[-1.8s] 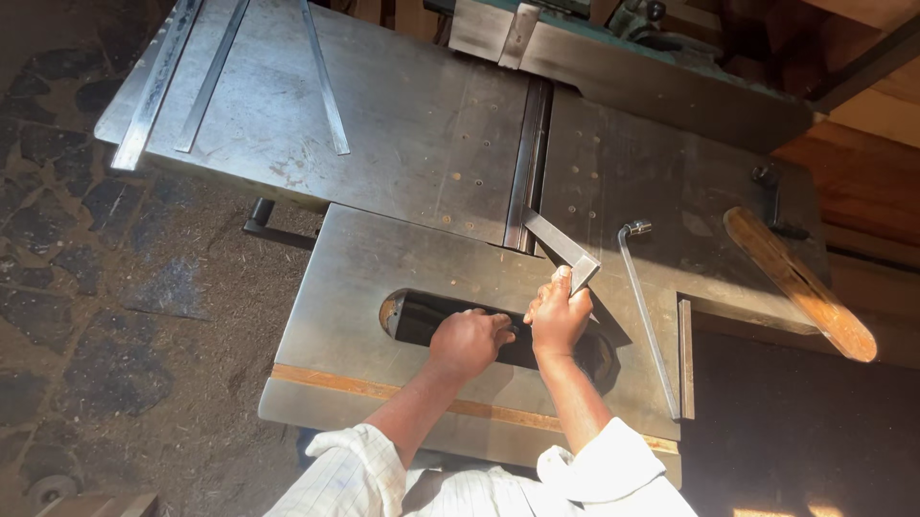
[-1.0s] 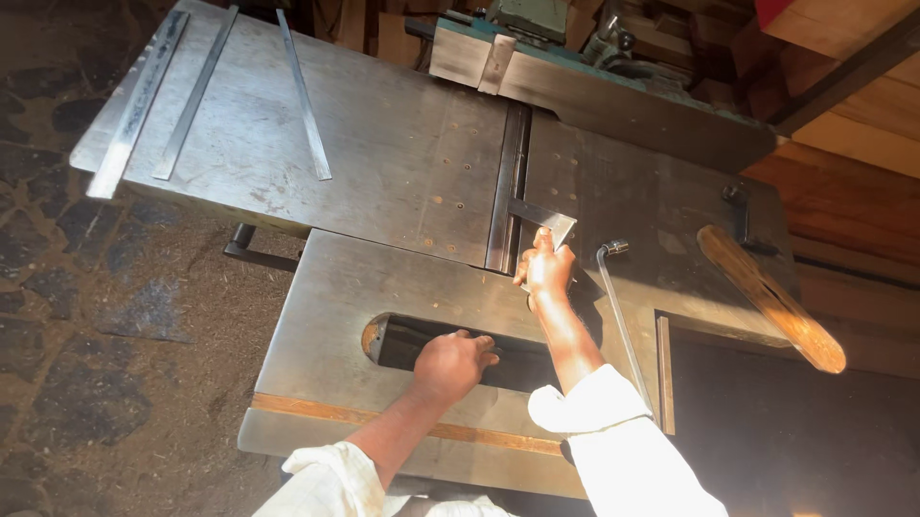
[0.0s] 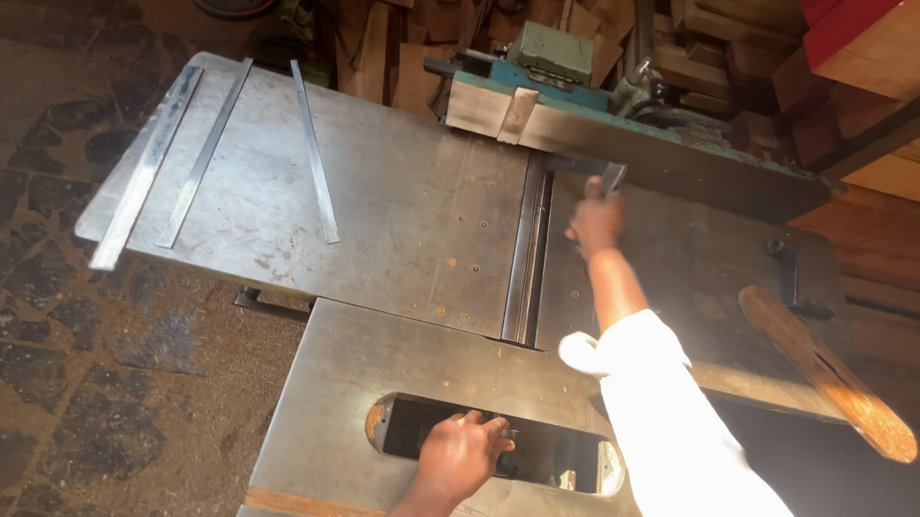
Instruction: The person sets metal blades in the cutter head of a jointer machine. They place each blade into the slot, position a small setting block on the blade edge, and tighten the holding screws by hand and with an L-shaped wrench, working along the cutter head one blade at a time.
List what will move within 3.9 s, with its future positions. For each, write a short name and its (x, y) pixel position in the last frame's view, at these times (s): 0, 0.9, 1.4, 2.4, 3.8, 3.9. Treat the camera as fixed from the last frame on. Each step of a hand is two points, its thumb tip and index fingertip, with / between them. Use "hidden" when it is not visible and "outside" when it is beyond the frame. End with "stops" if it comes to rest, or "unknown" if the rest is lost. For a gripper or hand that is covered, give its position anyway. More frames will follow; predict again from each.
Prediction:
metal try square: (598, 169) (707, 347) (707, 336) (705, 329) stops
left hand: (512, 447)/(504, 430) (510, 441)/(502, 422) (517, 457)/(512, 426) (418, 407)/(423, 399) (515, 323)/(505, 328) (519, 330)/(509, 332)
right hand: (594, 161)/(587, 186) (688, 381)/(711, 375) (697, 394)/(714, 379) (485, 423)/(518, 444) (501, 459)/(527, 464) (497, 464)/(518, 469)

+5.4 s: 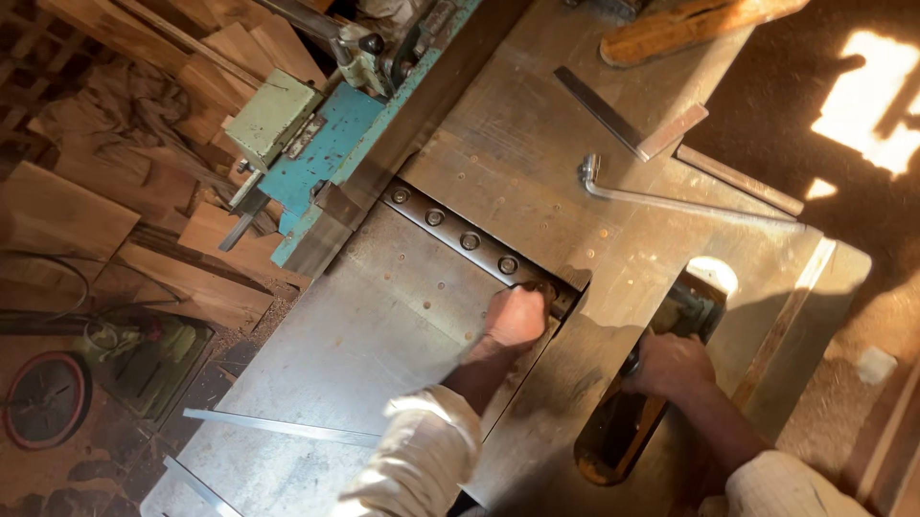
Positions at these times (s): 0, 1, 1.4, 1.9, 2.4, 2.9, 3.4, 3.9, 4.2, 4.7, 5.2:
left hand: (539, 301)/(538, 304) (549, 304)/(542, 316) (539, 313)/(541, 312) (557, 283)/(549, 298) (546, 305)/(544, 305) (535, 287)/(539, 271) (404, 206)/(402, 227) (442, 253)/(445, 235) (442, 255)/(448, 228) (482, 262)/(480, 245) (472, 268)/(468, 243)
right hand: (626, 393)/(638, 344) (626, 391)/(650, 347) (628, 395)/(652, 347) (625, 393)/(647, 341) (625, 395)/(646, 336) (626, 387)/(651, 340) stops

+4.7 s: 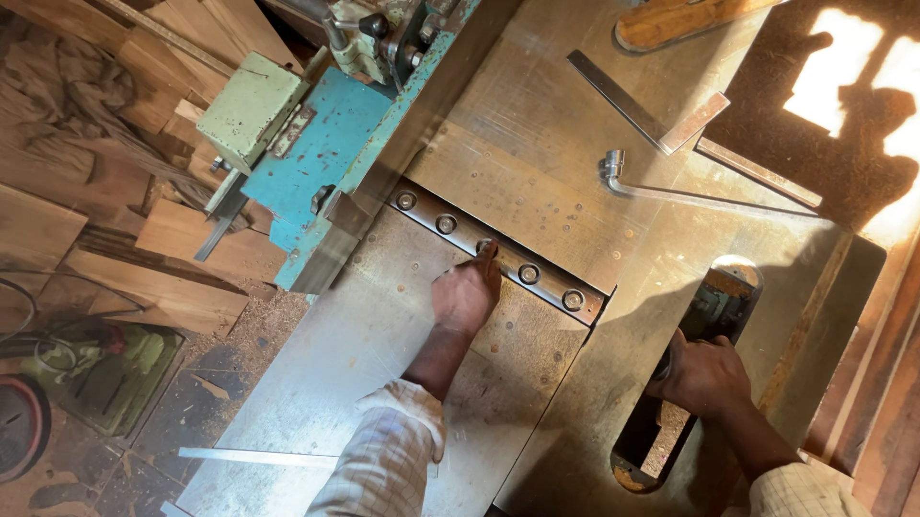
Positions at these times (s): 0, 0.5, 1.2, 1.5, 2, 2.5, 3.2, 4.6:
metal try square: (641, 122) (641, 122) (641, 122) (641, 122) (641, 122) (641, 121) (716, 309) (679, 312)
metal saw arbor: (663, 368) (662, 364) (662, 366) (662, 367) (682, 338) (670, 361) stops
left hand: (495, 261)/(490, 242) (486, 269)/(480, 242) (488, 274)/(483, 248) (492, 281)/(494, 261) (501, 278)/(496, 265) (502, 276)/(495, 267) stops
right hand: (643, 390)/(668, 339) (643, 391)/(666, 334) (663, 371)/(682, 332) (649, 392)/(670, 345) (662, 340)/(686, 326) (679, 141)/(667, 117) (762, 333)/(737, 333) (705, 331)/(714, 346)

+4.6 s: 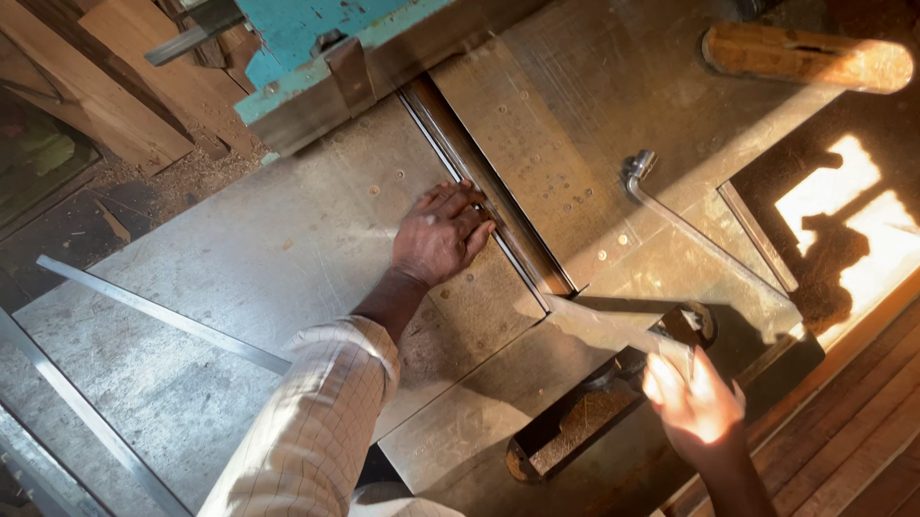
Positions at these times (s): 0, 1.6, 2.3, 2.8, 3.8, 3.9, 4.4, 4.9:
metal try square: (635, 336) (570, 272) (460, 141) (477, 138) (579, 272) (617, 310) (644, 348) (616, 342)
left hand: (491, 225)/(483, 214) (427, 201)/(429, 163) (425, 197)/(423, 160) stops
right hand: (651, 362)/(651, 379) (583, 299)/(582, 291) (470, 158)/(481, 156) (492, 160)/(505, 161) (575, 298)/(593, 296) (617, 331)/(631, 325) (642, 368)/(658, 361) (619, 359)/(639, 349)

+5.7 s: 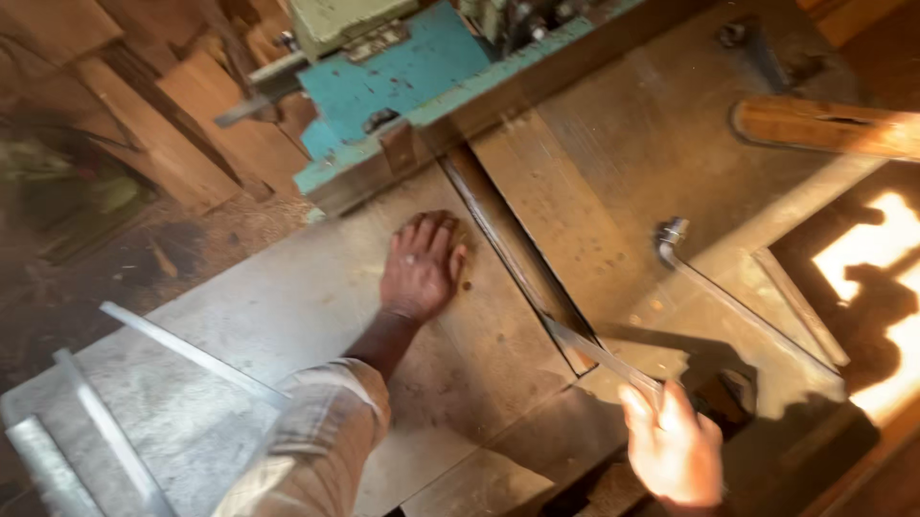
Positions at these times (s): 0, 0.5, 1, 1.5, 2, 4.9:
metal try square: (615, 365) (485, 174) (546, 273) (670, 403) (627, 445) hidden
cylindrical jointer cutter head: (517, 258) (517, 258) (517, 258) (517, 258) (517, 258) (474, 279)
right hand: (627, 393)/(646, 385) (495, 189)/(509, 190) (555, 290)/(570, 275) (686, 419)/(703, 401) (670, 481)/(652, 475) outside

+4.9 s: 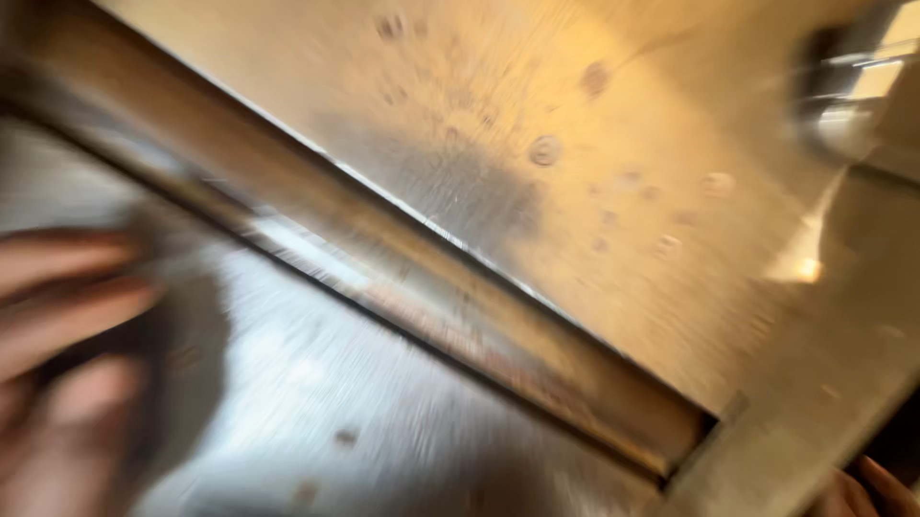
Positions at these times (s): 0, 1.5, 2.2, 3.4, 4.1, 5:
cylindrical jointer cutter head: (367, 258) (413, 309) (417, 301) (429, 241) stops
left hand: (165, 289)/(170, 226) (237, 225)/(227, 173) (240, 218)/(232, 168) outside outside (484, 485)/(521, 420)
right hand: (742, 509)/(736, 460) (675, 417)/(727, 359) (683, 404)/(735, 363) (629, 377)/(653, 336) (662, 371)/(684, 330) (803, 505)/(787, 472)

